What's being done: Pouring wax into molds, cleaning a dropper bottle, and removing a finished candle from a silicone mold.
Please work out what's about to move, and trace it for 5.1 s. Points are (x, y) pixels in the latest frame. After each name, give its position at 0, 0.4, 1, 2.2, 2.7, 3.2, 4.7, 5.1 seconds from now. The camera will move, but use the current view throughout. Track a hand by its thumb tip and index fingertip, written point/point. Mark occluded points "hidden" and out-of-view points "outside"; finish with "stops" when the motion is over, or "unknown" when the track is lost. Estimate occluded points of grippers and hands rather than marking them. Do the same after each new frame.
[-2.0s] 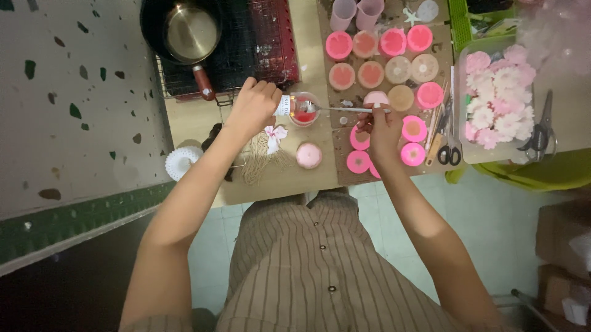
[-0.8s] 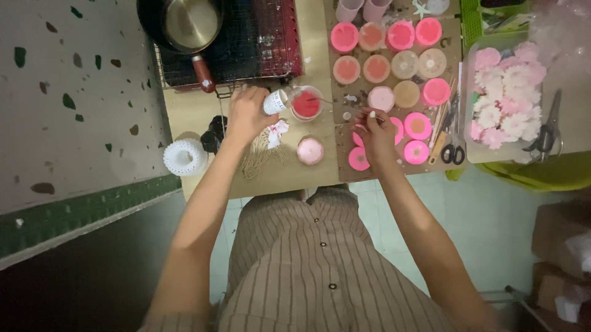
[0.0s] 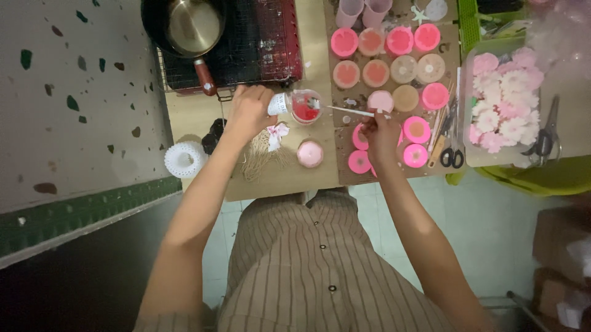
small clear bottle with white label: (280, 103) (284, 102) (284, 101) (280, 102) (279, 97) (278, 99) (288, 115) (297, 111)
long metal spoon: (345, 110) (341, 105) (340, 104) (339, 103) (337, 103) (342, 102) (331, 102) (331, 102)
small clear bottle cap: (346, 119) (346, 119) (346, 119) (346, 119) (346, 119) (346, 119) hidden (329, 90)
left hand: (274, 116)/(271, 99) (275, 116)/(273, 100) (272, 116)/(275, 97) (272, 116)/(270, 100) (279, 111)/(270, 97) (278, 113)/(268, 100) (292, 130)/(280, 112) (299, 127)/(287, 103)
right hand: (379, 110)/(372, 112) (377, 101)/(366, 103) (375, 99)/(365, 102) (375, 98)/(365, 101) (369, 103)/(362, 103) (380, 107)/(376, 106) (349, 115)/(352, 112) (342, 90)/(344, 81)

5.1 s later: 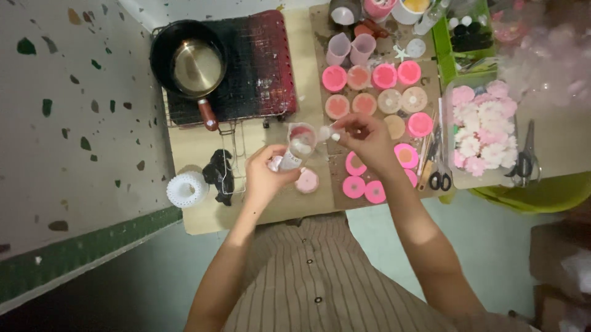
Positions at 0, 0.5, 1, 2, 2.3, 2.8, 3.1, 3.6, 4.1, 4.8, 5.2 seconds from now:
small clear bottle with white label: (295, 154) (334, 139) (381, 127) (416, 90) (418, 25) (422, 8) (407, 21) stops
long metal spoon: (326, 143) (326, 143) (326, 143) (326, 143) (326, 143) (326, 143) (326, 143) (326, 143) (327, 155) (307, 144) (306, 141)
small clear bottle cap: (324, 134) (383, 131) (469, 108) (478, 68) hidden hidden hidden hidden hidden hidden hidden
crumpled pink-stained tissue: (274, 164) (274, 164) (274, 164) (274, 164) (274, 164) (274, 164) (288, 154) (312, 172) (287, 176) (288, 152) (288, 152)
left hand: (298, 171)/(286, 149) (340, 159)/(336, 136) (407, 139)/(404, 114) (440, 94)/(443, 62) (401, 37)/(448, 19) (334, 149)/(345, 145) (302, 165)/(285, 153) (307, 179)/(309, 174) (289, 176)/(288, 176) (310, 187)/(304, 171) (315, 184)/(307, 173)
right hand: (336, 137)/(338, 128) (393, 129)/(396, 119) (468, 114)/(472, 102) (472, 68)/(470, 71) outside outside (427, 71)/(439, 57) (317, 186)/(315, 171) (328, 168)/(337, 149) (309, 141)/(313, 137) (310, 135)/(310, 133)

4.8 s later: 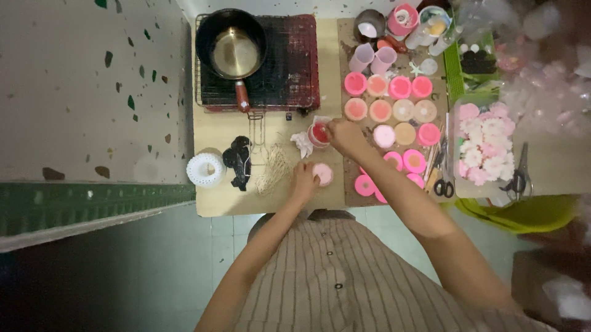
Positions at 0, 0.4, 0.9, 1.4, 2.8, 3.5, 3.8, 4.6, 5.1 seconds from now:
pale pink round silicone mold: (321, 174) (322, 176) (322, 183) (293, 183) (331, 173) (329, 173) (312, 173) (296, 175) (299, 164)
left hand: (318, 180)/(314, 163) (323, 178)/(316, 166) (319, 182)/(318, 179) (287, 186)/(286, 180) (333, 175)/(310, 140) (330, 176)/(307, 143) (314, 174)/(287, 144) (291, 177)/(290, 173) (290, 165)/(294, 157)
right hand: (326, 131)/(329, 128) (327, 126)/(327, 125) (326, 125)/(331, 125) (323, 125)/(328, 125) (326, 122)/(329, 122) (327, 123)/(330, 124) (328, 124)/(332, 125) (326, 123)/(328, 122) (329, 119)/(331, 118)

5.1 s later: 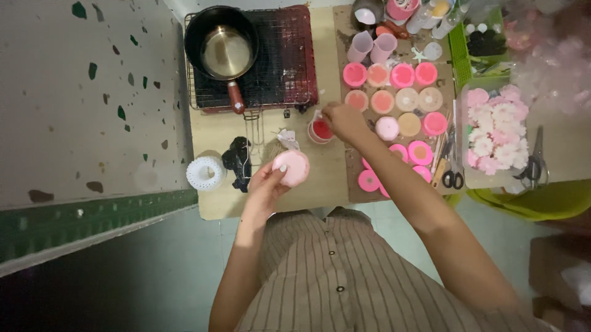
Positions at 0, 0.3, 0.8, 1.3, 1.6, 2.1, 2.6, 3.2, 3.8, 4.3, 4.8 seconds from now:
pale pink round silicone mold: (291, 168) (297, 166) (293, 166) (289, 163) (285, 160) (280, 158) stops
left hand: (283, 168)/(288, 159) (269, 158)/(288, 155) (261, 158)/(284, 157) (265, 160)/(279, 158) (263, 160)/(276, 155) (259, 160)/(271, 155) (259, 159)/(272, 152) (258, 158)/(270, 153) (257, 158)/(268, 153) (259, 155)/(270, 150) (257, 152)/(270, 146)

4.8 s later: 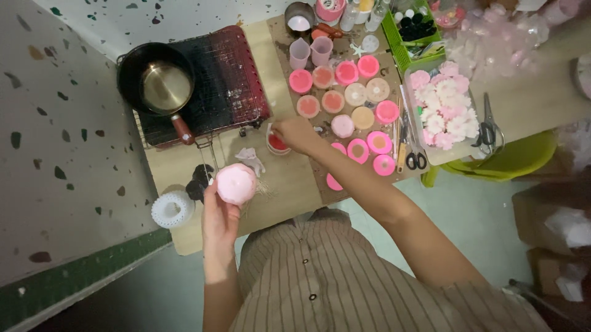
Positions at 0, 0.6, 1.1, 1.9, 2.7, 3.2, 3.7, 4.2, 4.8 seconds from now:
long metal spoon: (274, 133) (276, 134) (278, 131) hidden hidden hidden (320, 120) stops
pale pink round silicone mold: (235, 184) (238, 179) (240, 179) (245, 170) (254, 171) (262, 166) (309, 146) (343, 141) (351, 132)
left hand: (213, 181)/(227, 171) (234, 183)/(235, 169) (240, 185)/(237, 170) (245, 177)/(240, 163) (252, 176)/(248, 165) (260, 172)/(256, 162) (305, 151)/(300, 136) (345, 142)/(348, 127) (359, 133)/(358, 117)
right hand: (275, 134)/(275, 132) (279, 134)/(275, 133) (282, 131)/(286, 130) (268, 138)/(274, 136) (272, 124)/(272, 126) (269, 127)/(267, 124) (328, 114)/(324, 118) (366, 141)/(359, 148) (365, 144)/(376, 140)

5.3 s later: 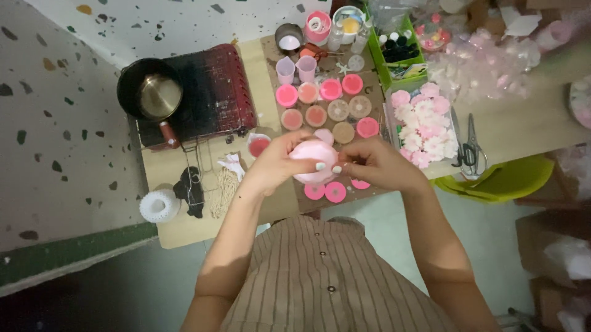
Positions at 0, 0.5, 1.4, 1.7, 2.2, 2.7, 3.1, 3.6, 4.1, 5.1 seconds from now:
pale pink round silicone mold: (314, 161) (316, 173) (317, 175) (322, 173) (327, 180) (325, 169) (325, 170) (324, 166) (323, 167) (329, 174)
left hand: (318, 167)/(322, 141) (323, 181)/(328, 164) (318, 186)/(332, 165) (324, 183)/(332, 161) (321, 187)/(339, 168) (329, 179)/(339, 159) (330, 184)/(341, 158) (332, 178)/(337, 156) (325, 176)/(335, 157) (330, 185)/(345, 165)
right hand: (339, 171)/(345, 176) (329, 173)/(342, 169) (338, 174)/(346, 182) (338, 179)/(357, 179) (349, 188)/(359, 195) (349, 186)/(360, 183) (347, 180)/(357, 193) (344, 165)/(352, 181) (353, 176)/(359, 187) (351, 184)/(365, 196)

